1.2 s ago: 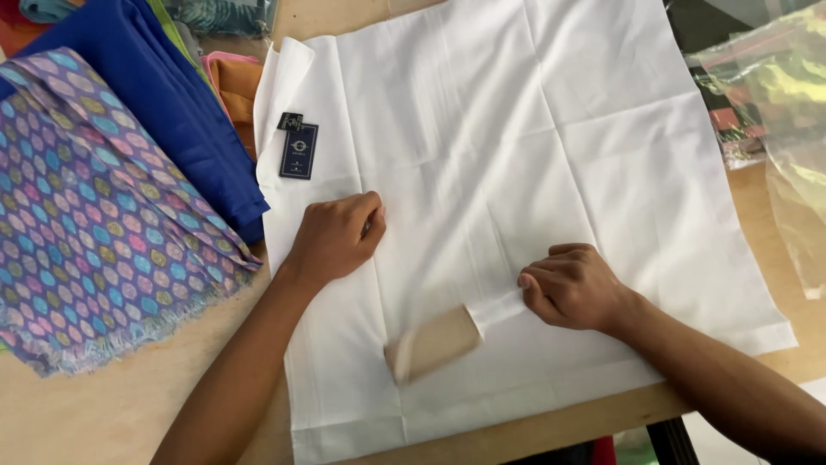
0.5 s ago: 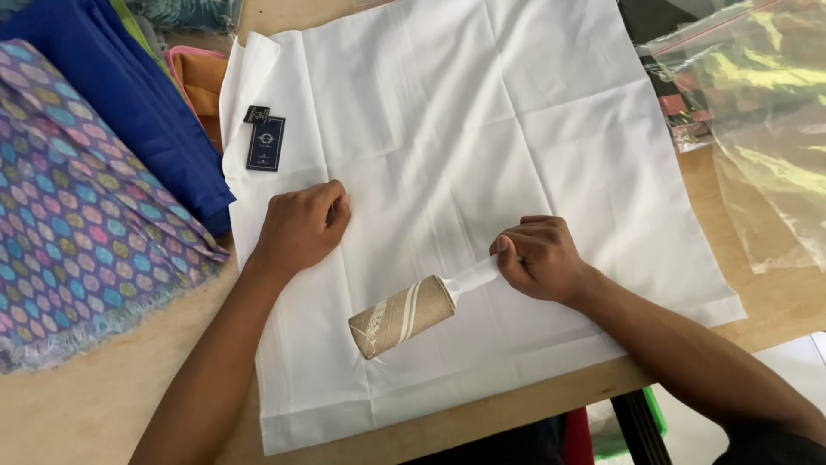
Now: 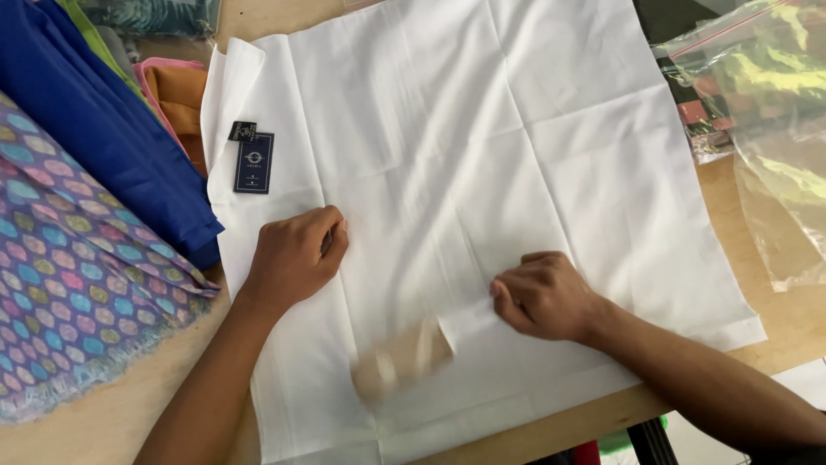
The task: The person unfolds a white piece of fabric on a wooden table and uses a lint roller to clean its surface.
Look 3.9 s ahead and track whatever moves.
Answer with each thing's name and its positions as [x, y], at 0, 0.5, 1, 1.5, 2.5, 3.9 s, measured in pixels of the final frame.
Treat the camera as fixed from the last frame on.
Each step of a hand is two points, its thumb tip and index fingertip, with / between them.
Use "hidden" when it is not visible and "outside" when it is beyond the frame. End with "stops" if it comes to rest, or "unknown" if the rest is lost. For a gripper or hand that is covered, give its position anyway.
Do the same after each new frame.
lint roller with white handle: [425, 347] [425, 368] [429, 382] [430, 372] [501, 28] [590, 9]
right hand: [496, 281]/[527, 309] [487, 291]/[519, 315] [485, 300]/[517, 323] [487, 287]/[520, 314] [580, 10]/[564, 52] [622, 2]/[614, 34]

